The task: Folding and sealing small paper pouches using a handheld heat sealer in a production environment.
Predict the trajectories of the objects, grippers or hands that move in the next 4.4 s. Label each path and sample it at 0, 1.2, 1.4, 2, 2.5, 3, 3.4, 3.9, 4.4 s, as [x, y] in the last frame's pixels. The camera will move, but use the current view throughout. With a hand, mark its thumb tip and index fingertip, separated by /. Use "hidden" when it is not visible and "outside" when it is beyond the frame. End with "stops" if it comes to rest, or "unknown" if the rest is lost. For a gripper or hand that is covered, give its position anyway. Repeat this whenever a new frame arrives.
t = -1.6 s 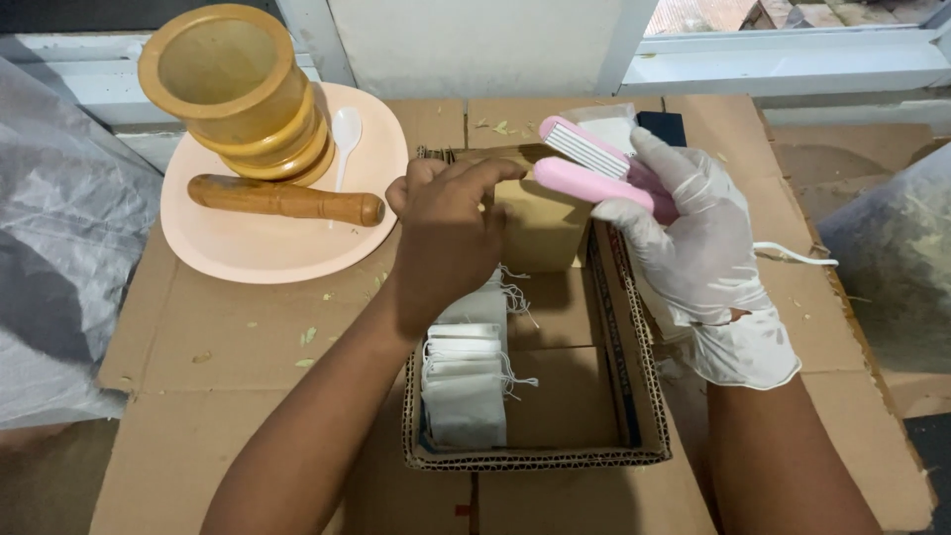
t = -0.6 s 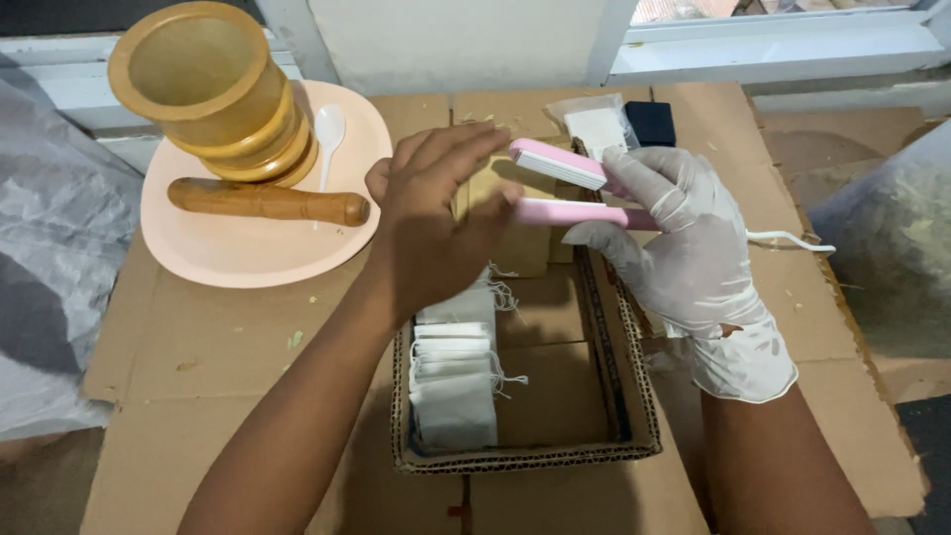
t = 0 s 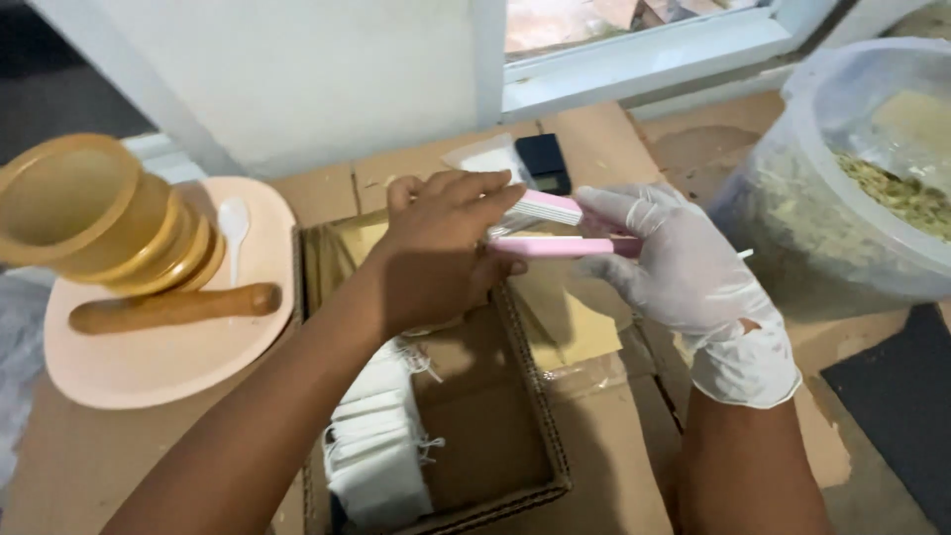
pink handheld heat sealer: [591, 235] [640, 233] [623, 227] [647, 258] stops
brown paper pouch: [409, 282] [409, 282] [409, 282] [418, 273] [415, 273] [403, 279] [415, 258] [425, 240] [419, 251]
left hand: [525, 261]/[524, 192] [595, 240]/[597, 230] [578, 233]/[575, 221] [409, 266]/[408, 216] [385, 250]/[374, 218] [358, 233]/[359, 219] [388, 268]/[368, 214] [391, 263]/[393, 250] [378, 263]/[369, 228]
right hand: [579, 259]/[580, 195] [628, 231]/[639, 202] [607, 216]/[614, 196] [488, 259]/[485, 218] [452, 261]/[439, 221] [444, 279]/[430, 185] [416, 243]/[422, 174] [441, 254]/[447, 159] [450, 272]/[439, 182]

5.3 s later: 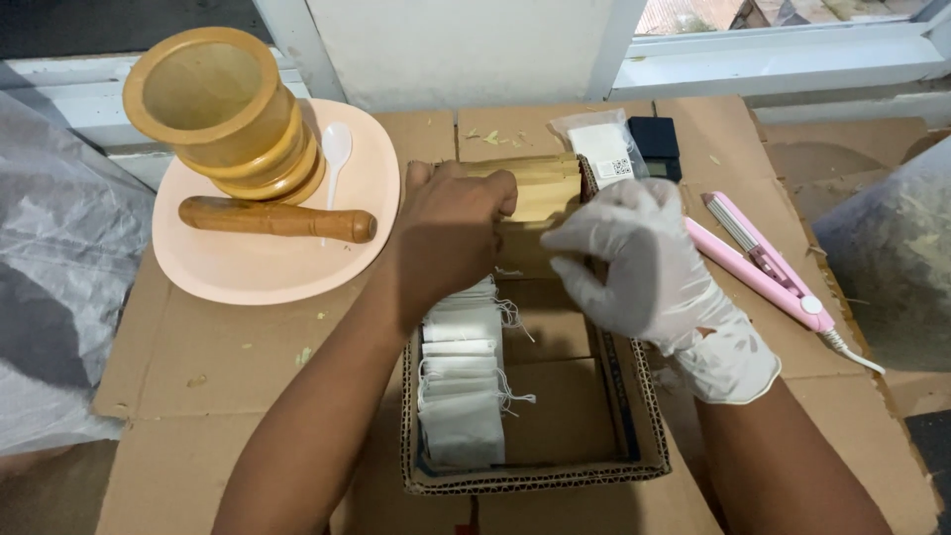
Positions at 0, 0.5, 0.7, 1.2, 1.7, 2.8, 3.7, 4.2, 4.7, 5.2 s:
brown paper pouch: [532, 242] [534, 231] [538, 230] [536, 232] [533, 225] [525, 219] stops
left hand: [491, 242]/[500, 217] [495, 232]/[497, 216] [490, 223]/[501, 213] [491, 223]/[504, 213] [491, 214]/[495, 190] [527, 272]/[508, 278] [523, 277]/[474, 286] [521, 280]/[477, 294] [468, 230]/[465, 274] [484, 267]/[506, 244]
right hand: [555, 262]/[547, 242] [558, 304]/[536, 284] [558, 305]/[534, 279] [557, 312]/[526, 281] [552, 280]/[528, 266] [555, 297]/[536, 267] [555, 295]/[544, 269] [566, 267]/[560, 259] [557, 258]/[541, 234] [566, 250]/[538, 227]

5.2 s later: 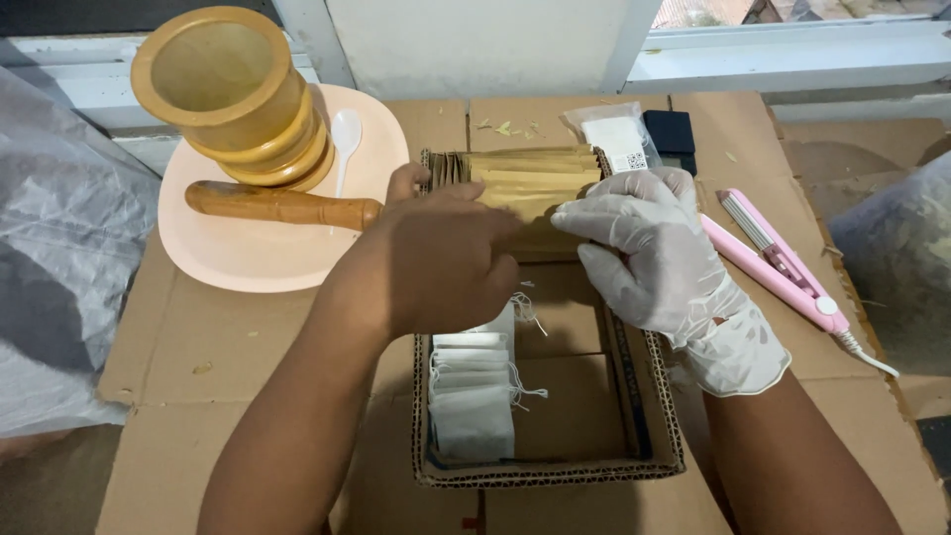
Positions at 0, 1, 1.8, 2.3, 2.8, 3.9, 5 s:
white drawstring tea bag: hidden hidden hidden hidden hidden [483, 285] [514, 265]
left hand: [501, 258]/[520, 236] [554, 264]/[564, 207] [698, 299]/[672, 222] [660, 280]/[657, 210] [488, 275]/[512, 226] [457, 247]/[485, 224] [487, 249]/[477, 269]
right hand: [583, 243]/[555, 219] [589, 228]/[593, 197] [685, 288]/[718, 250] [677, 236]/[693, 197] [537, 271]/[527, 238] [490, 289]/[478, 240] [522, 259]/[509, 266]

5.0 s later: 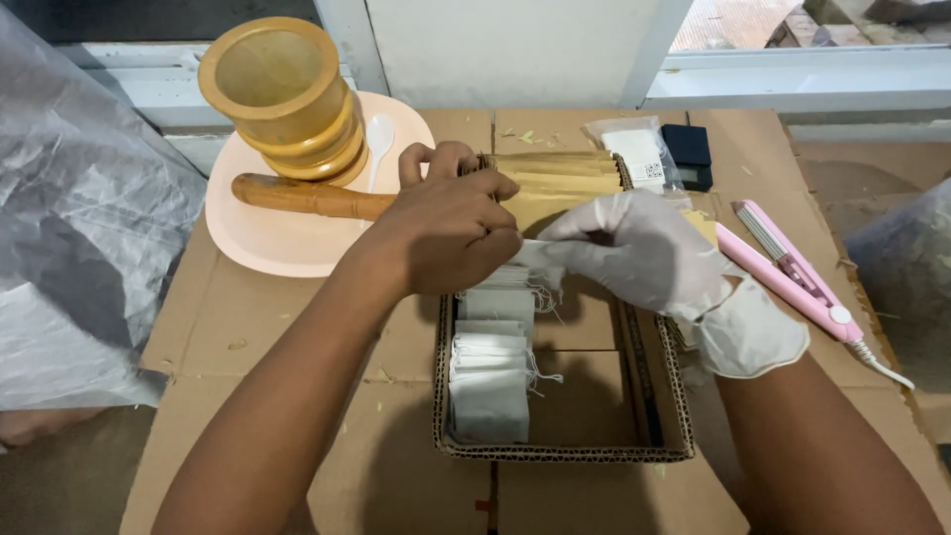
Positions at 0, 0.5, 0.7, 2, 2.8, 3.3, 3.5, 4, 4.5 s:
pink handheld heat sealer: [786, 276] [786, 276] [786, 276] [786, 276] [786, 276] [786, 276] [786, 276] [786, 276] [852, 252]
white drawstring tea bag: [535, 259] [571, 246] [579, 263] [592, 278] [613, 290] [615, 297] [617, 301] [628, 300] [628, 300]
left hand: [511, 243]/[499, 263] [537, 228]/[484, 276] [554, 250]/[512, 262] [542, 254]/[560, 261] [629, 258]/[607, 261] [613, 229]/[596, 243] [594, 273]/[596, 267] [643, 288]/[662, 253] [749, 264]/[728, 262]
right hand: [543, 252]/[530, 260] [596, 229]/[593, 234] [595, 245]/[577, 249] [621, 270]/[591, 247] [631, 251]/[667, 167] [625, 262]/[675, 167] [624, 261]/[668, 175] [677, 271]/[673, 232] [768, 274]/[787, 241]

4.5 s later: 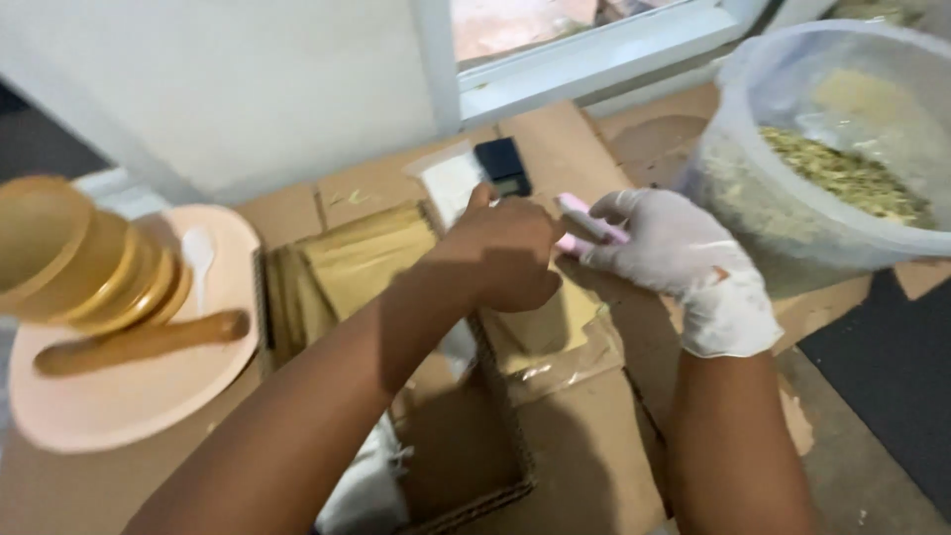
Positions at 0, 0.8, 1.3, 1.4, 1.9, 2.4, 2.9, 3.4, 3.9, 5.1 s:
pink handheld heat sealer: [612, 238] [620, 215] [495, 267] [469, 289] [431, 313] [432, 309] [378, 334] [359, 339] stops
white drawstring tea bag: [458, 349] [458, 349] [458, 349] [458, 349] [454, 340] [433, 334] [390, 312] [390, 307] [393, 313] [388, 318]
left hand: [554, 266]/[546, 265] [593, 267]/[590, 209] [450, 313]/[445, 231] [408, 324]/[380, 281] [453, 354]/[446, 305] [426, 328]/[420, 335] [378, 309]/[367, 328] [374, 312]/[379, 317] [382, 316]/[381, 319] [390, 321]/[386, 308]
right hand: [572, 270]/[587, 230] [600, 235]/[610, 216] [470, 282]/[475, 210] [475, 288]/[471, 227] [463, 293]/[456, 239] [461, 293]/[454, 235] [431, 310]/[425, 252] [425, 313]/[412, 266] [423, 312]/[413, 270] [426, 308]/[435, 264]

